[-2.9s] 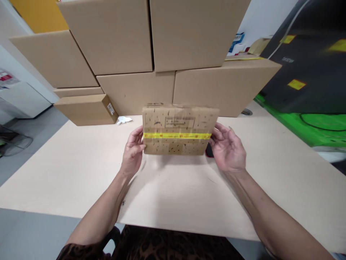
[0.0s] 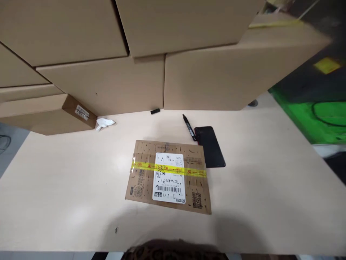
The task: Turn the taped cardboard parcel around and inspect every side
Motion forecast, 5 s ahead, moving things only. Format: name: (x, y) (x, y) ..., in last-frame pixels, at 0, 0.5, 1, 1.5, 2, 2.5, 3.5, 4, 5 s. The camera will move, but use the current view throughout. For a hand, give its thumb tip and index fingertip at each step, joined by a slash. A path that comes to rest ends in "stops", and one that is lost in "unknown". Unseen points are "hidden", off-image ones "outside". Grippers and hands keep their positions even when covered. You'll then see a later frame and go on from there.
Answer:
cardboard parcel with yellow tape: (168, 176) (168, 176) (168, 176) (164, 166) (168, 145) (165, 151) (170, 154) (184, 153) (192, 143)

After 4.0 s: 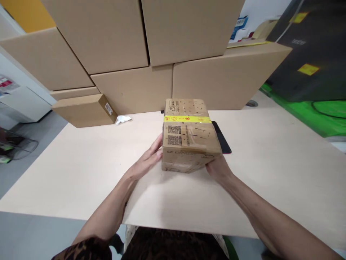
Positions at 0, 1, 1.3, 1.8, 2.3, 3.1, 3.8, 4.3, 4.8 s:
cardboard parcel with yellow tape: (189, 135) (196, 126) (183, 131) (180, 132) (167, 124) (155, 126) (169, 132) (171, 133) (172, 131)
left hand: (160, 151)/(166, 137) (157, 141)/(160, 137) (142, 134)/(145, 128) (146, 134)/(153, 132) (132, 129)/(140, 129) (145, 132)/(152, 130) (141, 132)/(158, 131) (145, 136)/(159, 134) (141, 142)/(154, 132)
right hand: (199, 141)/(193, 138) (227, 127)/(208, 124) (222, 127)/(201, 130) (206, 133)/(203, 133) (203, 134)/(195, 133) (182, 121)/(175, 116) (188, 136)/(182, 131) (188, 137)/(181, 128) (198, 142)/(186, 127)

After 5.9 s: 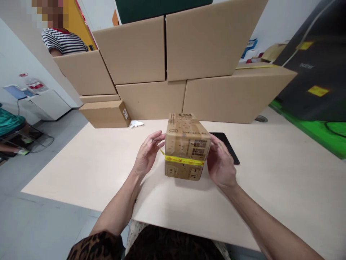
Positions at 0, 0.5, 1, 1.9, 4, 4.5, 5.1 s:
cardboard parcel with yellow tape: (186, 147) (182, 141) (178, 136) (184, 132) (196, 139) (196, 145) (199, 150)
left hand: (151, 140)/(159, 132) (162, 141)/(169, 134) (159, 149)/(164, 131) (165, 143)/(170, 135) (174, 151)/(163, 131) (163, 142)/(171, 141) (165, 142)/(168, 140)
right hand: (218, 144)/(206, 134) (204, 142)/(196, 137) (202, 152)/(193, 139) (203, 146)/(197, 137) unknown

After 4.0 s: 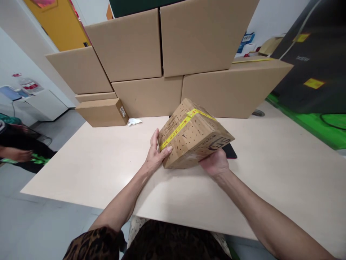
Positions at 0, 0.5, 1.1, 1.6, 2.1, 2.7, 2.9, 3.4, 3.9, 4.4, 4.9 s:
cardboard parcel with yellow tape: (194, 135) (194, 141) (197, 146) (188, 150) (183, 141) (184, 132) (182, 139) (183, 134) (184, 145) (185, 132) (182, 136)
left hand: (172, 147)/(160, 129) (161, 139)/(170, 138) (163, 139)/(166, 137) (164, 138)/(164, 136) (144, 133)/(149, 127) (141, 130)/(150, 126) (141, 129)/(149, 129) (155, 134)/(156, 127) (162, 144)/(152, 125) (156, 133)/(159, 130) unknown

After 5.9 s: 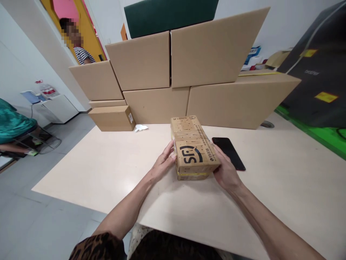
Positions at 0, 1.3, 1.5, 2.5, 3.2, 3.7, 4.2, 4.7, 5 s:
cardboard parcel with yellow tape: (193, 148) (192, 155) (197, 152) (192, 158) (199, 148) (198, 140) (197, 130) (192, 135) (190, 135)
left hand: (175, 155)/(177, 140) (171, 149)/(176, 141) (170, 153)/(176, 140) (169, 154)/(173, 141) unknown
right hand: (213, 146)/(204, 142) (215, 144)/(208, 142) (216, 146)/(208, 140) (234, 150)/(222, 143) (219, 145)/(209, 137) (216, 140)/(205, 139) (234, 140)/(215, 134) (212, 146)/(205, 137) (210, 145)/(198, 141)

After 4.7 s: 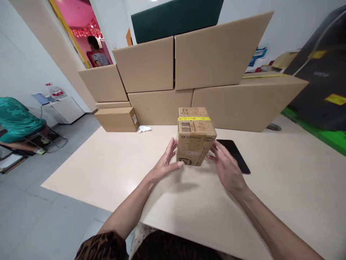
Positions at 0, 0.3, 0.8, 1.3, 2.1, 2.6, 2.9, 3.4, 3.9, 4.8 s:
cardboard parcel with yellow tape: (195, 136) (194, 137) (197, 132) (199, 151) (191, 144) (196, 143) (195, 147) stops
left hand: (183, 165)/(175, 136) (188, 169)/(182, 139) (182, 168)/(172, 136) (178, 171)/(168, 134) (172, 148)/(182, 138) (171, 150)/(168, 135) (178, 150)/(176, 140) (175, 150)/(173, 137) stops
right hand: (216, 147)/(208, 139) (213, 146)/(202, 142) (231, 144)/(217, 138) (237, 147)/(224, 136) (209, 147)/(203, 143) (223, 142)/(213, 141) (217, 145)/(215, 140) (207, 149)/(206, 150) (207, 149)/(207, 150) (206, 150)/(207, 152)

